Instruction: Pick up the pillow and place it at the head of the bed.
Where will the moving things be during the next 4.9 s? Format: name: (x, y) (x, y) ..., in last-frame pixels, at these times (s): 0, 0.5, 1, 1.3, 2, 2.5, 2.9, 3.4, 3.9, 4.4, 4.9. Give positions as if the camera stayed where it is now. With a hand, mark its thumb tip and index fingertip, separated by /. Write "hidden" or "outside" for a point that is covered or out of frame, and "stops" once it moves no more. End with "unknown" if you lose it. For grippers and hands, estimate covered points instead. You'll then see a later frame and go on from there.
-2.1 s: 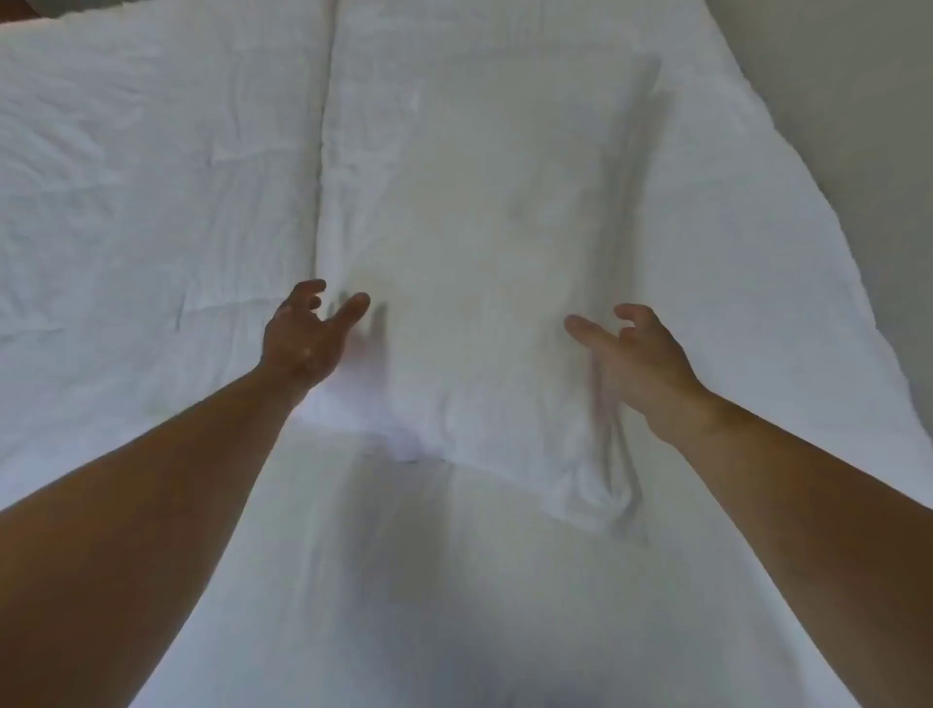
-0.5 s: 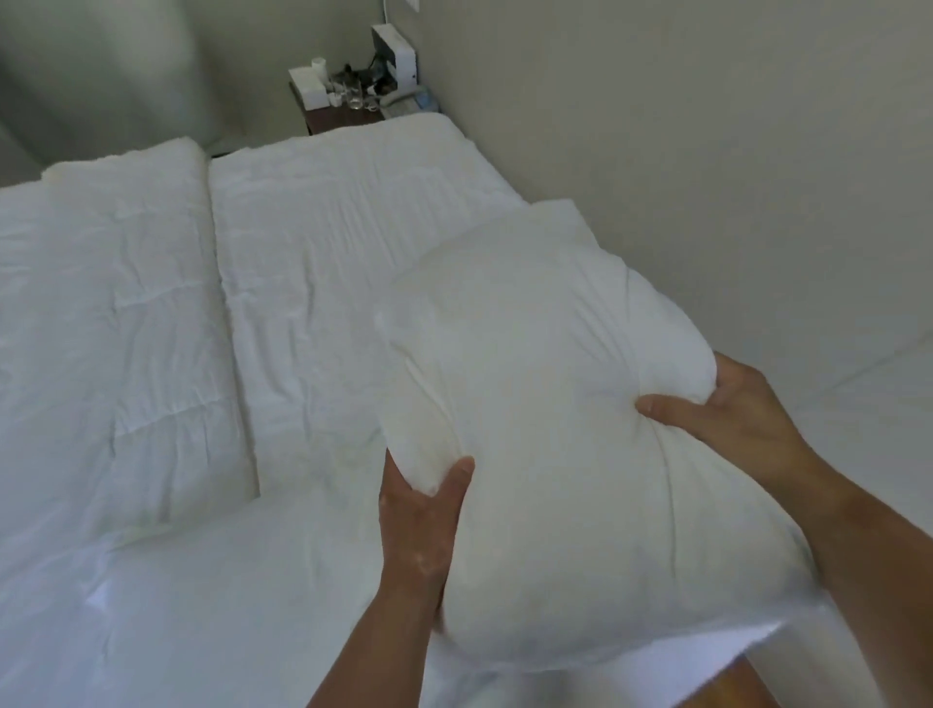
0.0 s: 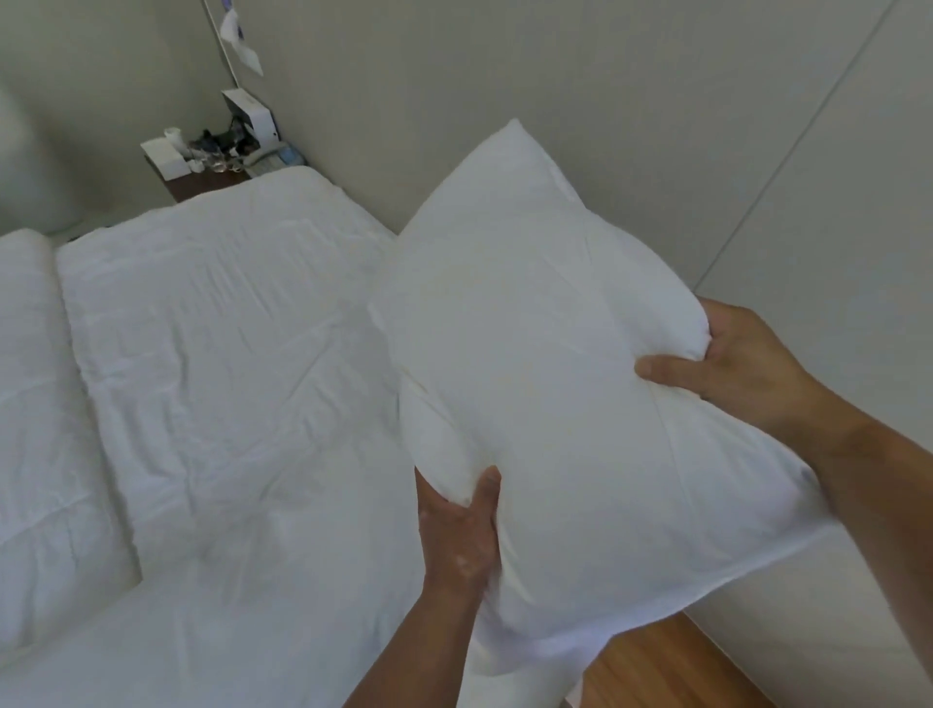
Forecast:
white pillow: (569, 409) (615, 405) (604, 409) (627, 405) (609, 415) (601, 388) (606, 343) (596, 332) (602, 349) (597, 352) (601, 343)
left hand: (496, 468)/(433, 436) (586, 466)/(530, 458) (594, 509)/(561, 482) (591, 374)/(542, 348) (532, 334)/(544, 306) (507, 283)/(516, 274) (520, 249)/(534, 232) (507, 236)/(514, 230) (523, 250)/(536, 237) (522, 254)/(536, 236) (496, 314)/(485, 283)
right hand: (643, 372)/(638, 324) (658, 376)/(656, 353) (685, 432)/(682, 416) (683, 443)/(678, 400) (694, 482)/(719, 427) (734, 451)/(751, 453) (740, 403)/(757, 387) (752, 387)/(752, 387) (730, 381)/(737, 389) (725, 391)/(736, 390) (709, 403)/(717, 375)

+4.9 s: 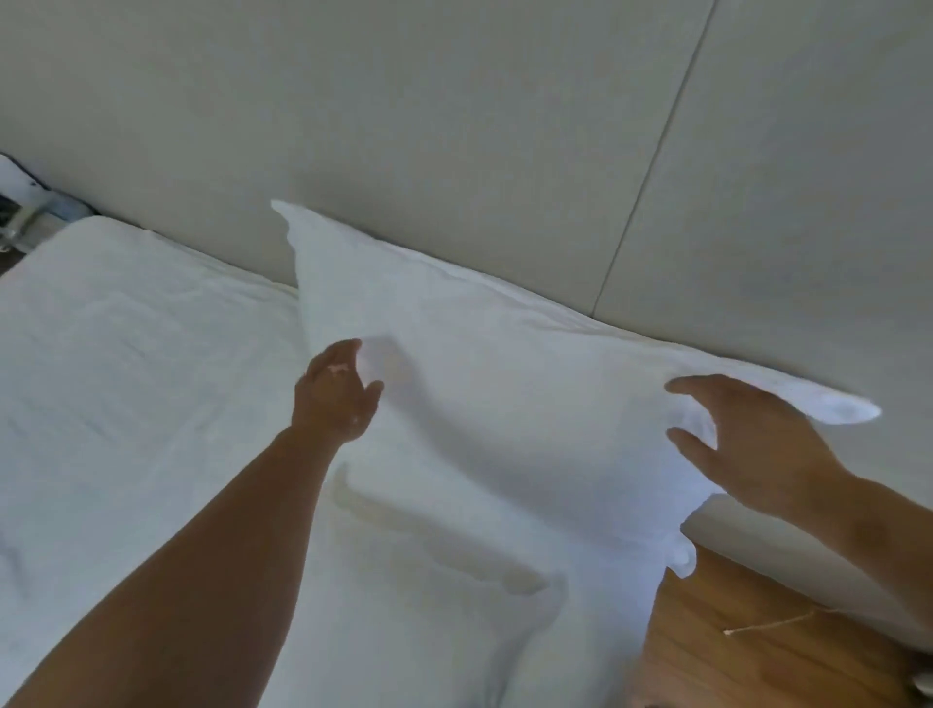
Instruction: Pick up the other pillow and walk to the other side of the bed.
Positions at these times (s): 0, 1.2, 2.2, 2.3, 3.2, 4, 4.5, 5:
white pillow: (415, 613) (415, 613) outside outside outside hidden hidden hidden
left hand: (376, 381)/(349, 342) outside outside outside unknown
right hand: (673, 434)/(669, 387) outside outside outside unknown

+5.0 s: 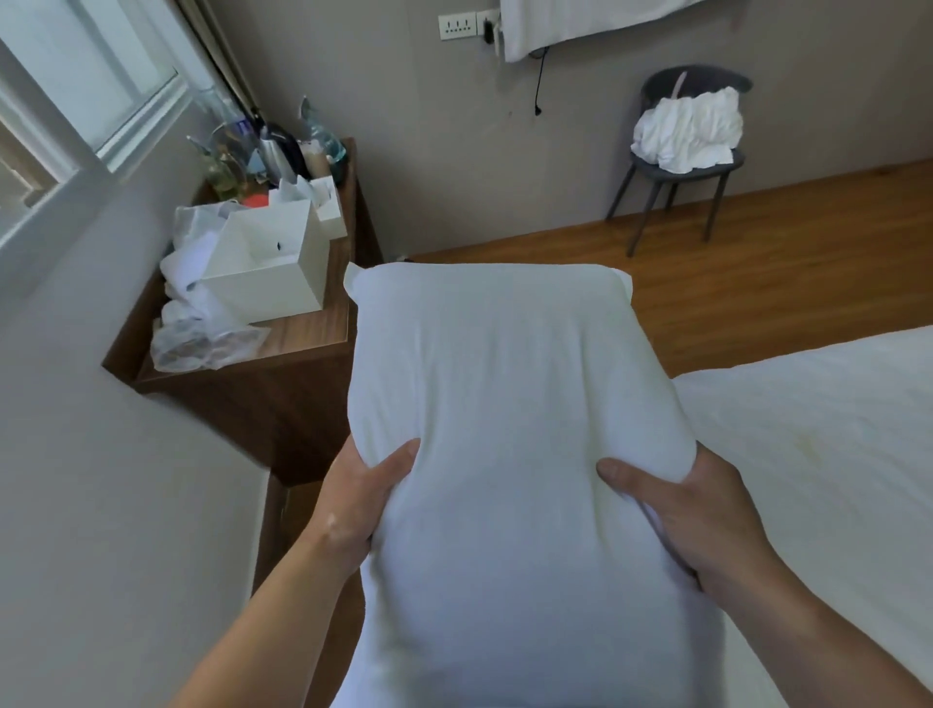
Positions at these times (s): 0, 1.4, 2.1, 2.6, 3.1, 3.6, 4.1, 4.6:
white pillow: (518, 489) (610, 123) (756, 80) (912, 53) outside outside outside outside
left hand: (430, 447)/(409, 405) (583, 103)/(583, 103) (745, 63)/(740, 66) (901, 19)/(885, 50) outside outside outside outside
right hand: (602, 473)/(628, 445) (648, 125)/(671, 117) (794, 84)/(818, 80) outside outside outside outside outside

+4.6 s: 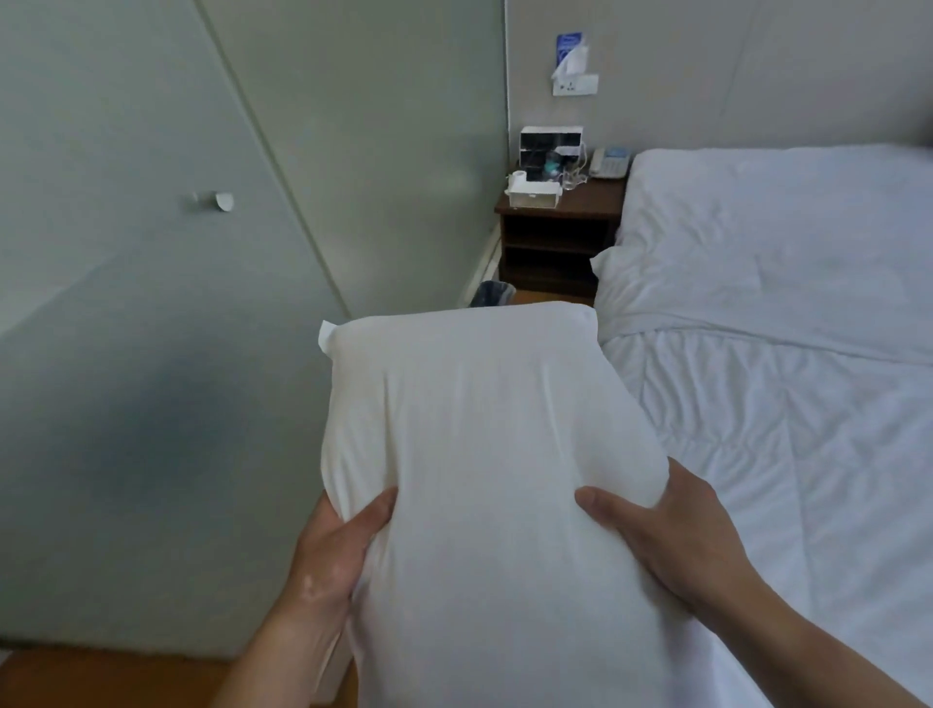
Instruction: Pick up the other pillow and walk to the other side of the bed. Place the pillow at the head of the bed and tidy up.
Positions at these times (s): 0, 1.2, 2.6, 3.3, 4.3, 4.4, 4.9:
white pillow: (496, 511) (508, 187) (629, 84) (706, 71) (760, 104) (759, 116) (749, 145)
left hand: (402, 496)/(385, 473) (475, 162)/(474, 166) (616, 73)/(613, 66) (695, 41)/(697, 59) (774, 73)/(782, 89) (772, 89)/(780, 103) (754, 126)/(752, 126)
right hand: (581, 498)/(608, 468) (545, 182)/(568, 190) (657, 76)/(674, 84) (735, 72)/(753, 84) (767, 113)/(782, 124) (762, 125)/(777, 137) (749, 143)/(758, 166)

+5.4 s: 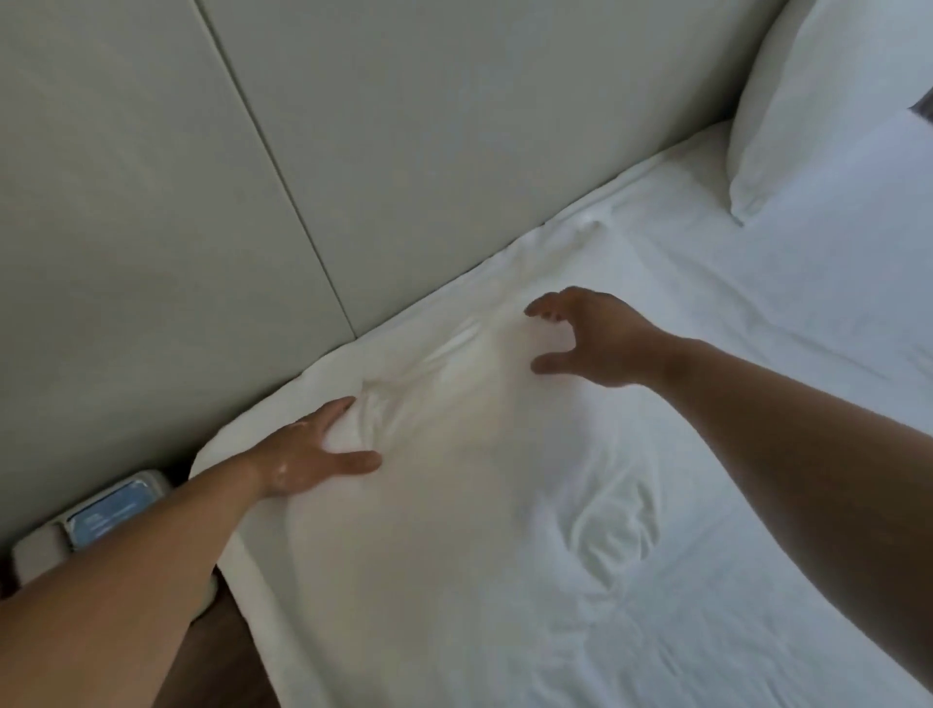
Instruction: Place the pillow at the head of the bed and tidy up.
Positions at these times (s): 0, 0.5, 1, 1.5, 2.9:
white pillow: (474, 482) (483, 450) (467, 455) (403, 367) (397, 320)
left hand: (383, 457)/(355, 398) (361, 478)/(361, 427) (333, 487)/(332, 462) (245, 349)/(243, 315) (250, 322)/(216, 297)
right hand: (531, 371)/(531, 317) (533, 349)/(496, 310) (554, 351)/(550, 321) (549, 240)/(550, 182) (567, 205)/(565, 163)

